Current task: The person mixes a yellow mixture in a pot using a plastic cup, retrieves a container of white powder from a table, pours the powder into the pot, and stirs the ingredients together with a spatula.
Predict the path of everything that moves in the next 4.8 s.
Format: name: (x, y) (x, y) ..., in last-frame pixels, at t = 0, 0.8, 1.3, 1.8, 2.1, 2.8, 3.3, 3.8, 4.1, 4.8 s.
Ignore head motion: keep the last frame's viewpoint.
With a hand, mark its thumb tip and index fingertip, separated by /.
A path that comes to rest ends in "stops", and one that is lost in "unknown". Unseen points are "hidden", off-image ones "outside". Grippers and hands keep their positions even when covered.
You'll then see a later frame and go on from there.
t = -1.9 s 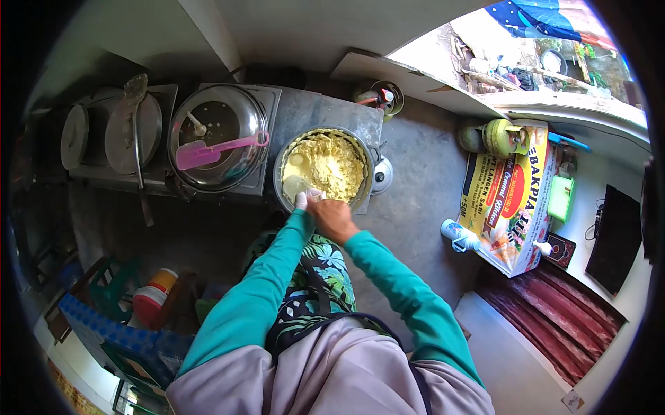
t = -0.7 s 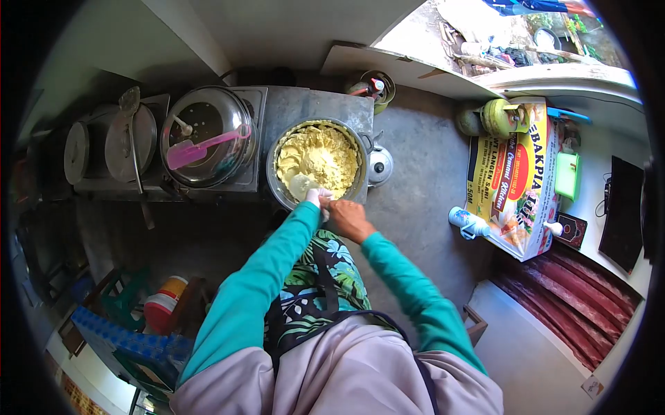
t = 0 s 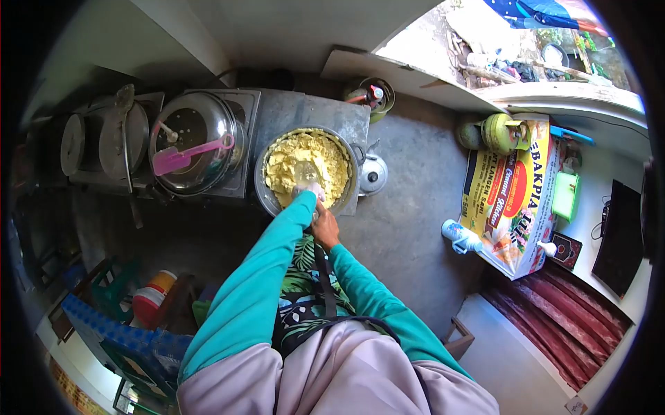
clear glass bottle: (306, 177) (298, 166) (283, 165) (284, 180) (278, 174) (288, 188) (316, 207) (314, 200) (326, 178) (334, 167)
left hand: (326, 186)/(325, 194) (315, 183)/(313, 190) (301, 165)/(309, 170) (303, 182)/(306, 187) (302, 181)/(304, 187) (311, 197)/(314, 202) (328, 209)/(336, 214) (332, 214)/(333, 219) (339, 180)/(347, 189) (348, 172)/(353, 177)
right hand: (314, 215)/(317, 195) (309, 205)/(312, 182) (295, 184)/(295, 176) (303, 210)/(301, 200) (290, 198)/(290, 190) (300, 215)/(300, 207) (333, 239)/(327, 225) (324, 241)/(326, 221) (343, 203)/(341, 201) (356, 197)/(350, 188)

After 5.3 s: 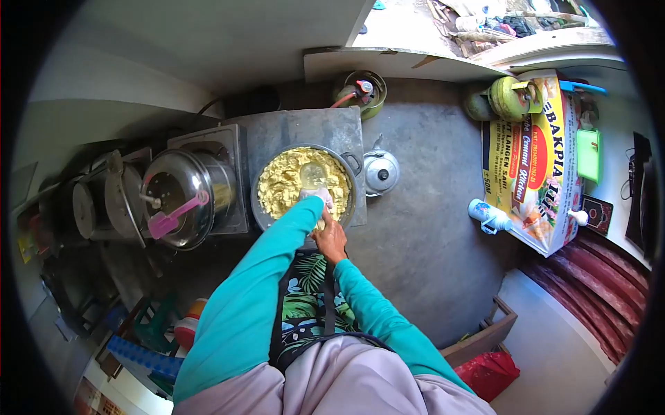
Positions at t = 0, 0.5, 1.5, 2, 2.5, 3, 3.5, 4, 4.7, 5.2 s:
clear glass bottle: (313, 179) (291, 165) (279, 174) (293, 176) (276, 180) (284, 182) (279, 188) (301, 206) (301, 223) (304, 221)
left hand: (333, 201)/(329, 203) (299, 165)/(308, 170) (289, 174)/(298, 176) (312, 191)/(312, 192) (278, 181)/(285, 185) (304, 190)/(306, 196) (297, 195)/(301, 201) (311, 208)/(320, 211) (315, 228)/(322, 232) (308, 236)/(312, 237)
right hand: (318, 227)/(324, 205) (308, 190)/(309, 187) (287, 196)/(286, 191) (307, 219)/(300, 196) (271, 206)/(274, 204) (298, 223)/(292, 207) (281, 217)/(281, 208) (303, 239)/(299, 229) (310, 257)/(307, 246) (325, 222)/(326, 218)

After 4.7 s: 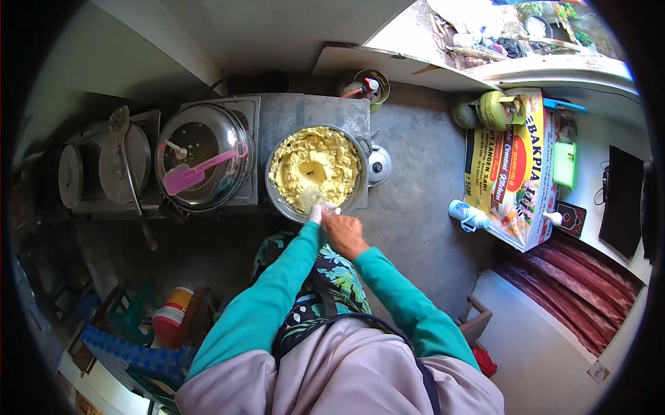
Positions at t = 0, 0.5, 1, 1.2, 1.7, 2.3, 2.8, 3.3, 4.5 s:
clear glass bottle: (312, 199) (311, 199) (307, 206) (307, 206) (307, 206) (317, 201) (316, 194) (320, 176) (306, 179)
left hand: (329, 202)/(336, 206) (322, 210)/(324, 212) (288, 241)/(293, 244) (261, 271)/(271, 271) (281, 259)/(292, 262) (315, 226)/(327, 226) (325, 196)/(335, 205) (339, 170)/(343, 172) (325, 180)/(331, 182)
right hand: (332, 224)/(328, 214) (342, 196)/(343, 193) (328, 174)/(331, 175) (332, 177)/(338, 176) (334, 184)/(339, 187) (330, 184)/(331, 182) (344, 232)/(340, 209) (346, 187)/(345, 184) (333, 202)/(332, 196)

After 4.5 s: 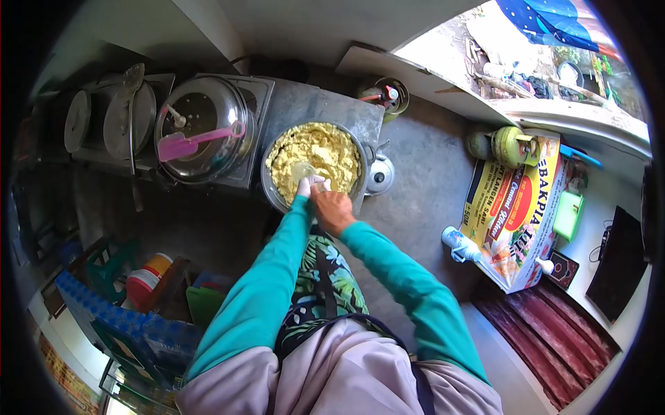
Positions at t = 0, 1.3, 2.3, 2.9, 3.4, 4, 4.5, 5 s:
clear glass bottle: (303, 173) (299, 182) (310, 197) (301, 187) (326, 159) (323, 164) (311, 154) (303, 157)
left hand: (321, 178)/(327, 182) (311, 189)/(314, 194) (326, 206)/(330, 211) (322, 206)/(320, 210) (346, 158)/(356, 161) (344, 180)/(343, 183) (328, 152)/(333, 156) (318, 155)/(327, 159)
right hand: (322, 202)/(322, 196) (304, 213)/(304, 204) (325, 229)/(324, 224) (309, 229)/(309, 221) (353, 188)/(355, 187) (335, 207)/(337, 185) (327, 171)/(326, 169) (324, 181)/(318, 173)

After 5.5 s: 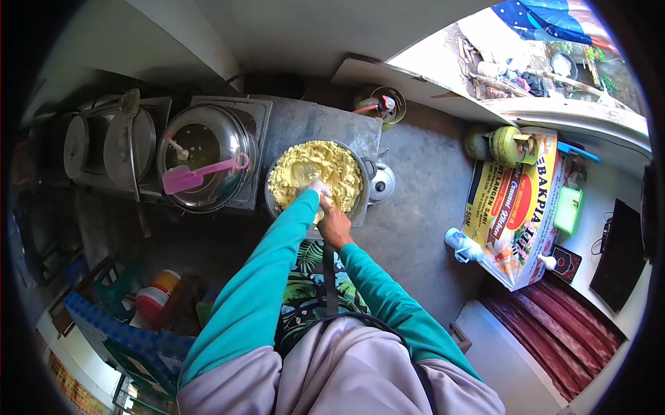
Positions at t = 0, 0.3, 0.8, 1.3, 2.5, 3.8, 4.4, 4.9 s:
clear glass bottle: (308, 176) (315, 192) (315, 198) (314, 216) (305, 233) (299, 243) (278, 277) (278, 277)
left hand: (329, 185)/(330, 191) (330, 191)/(338, 199) (322, 205)/(324, 207) (320, 222)/(321, 224) (316, 227)/(318, 226) (287, 242)/(274, 243) (241, 318)/(246, 321) (229, 389)/(231, 385)
right hand: (326, 211)/(320, 198) (333, 218)/(334, 213) (335, 216)/(336, 211) (356, 181)/(356, 182) (343, 207)/(349, 205) (336, 209)/(345, 207) (342, 196)/(350, 190) (212, 301)/(212, 294)

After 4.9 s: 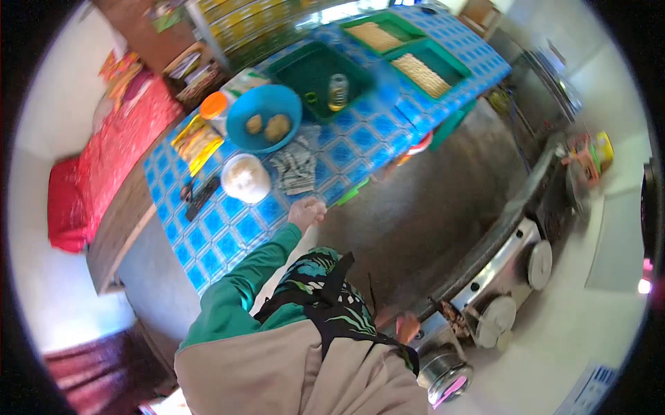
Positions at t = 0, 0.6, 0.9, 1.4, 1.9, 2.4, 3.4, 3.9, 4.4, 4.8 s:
round plastic container of white powder: (245, 178) (243, 178) (254, 184) (273, 196) (291, 208) (398, 321) (364, 403) (366, 398) (367, 403) (362, 394)
left hand: (321, 206)/(322, 212) (213, 195)/(231, 197) (227, 200)/(246, 202) (247, 202)/(257, 201) (271, 212)/(282, 200) (403, 320)/(408, 313) outside/(373, 404) outside/(378, 408) (384, 414)/(379, 407) (380, 408)/(373, 399)
right hand: (400, 314)/(401, 313) (255, 173)/(253, 168) (266, 182)/(264, 174) (284, 194)/(283, 186) (321, 214)/(325, 198) (399, 363)/(422, 345) outside/(361, 414) outside/(365, 408) outside outside/(363, 408)

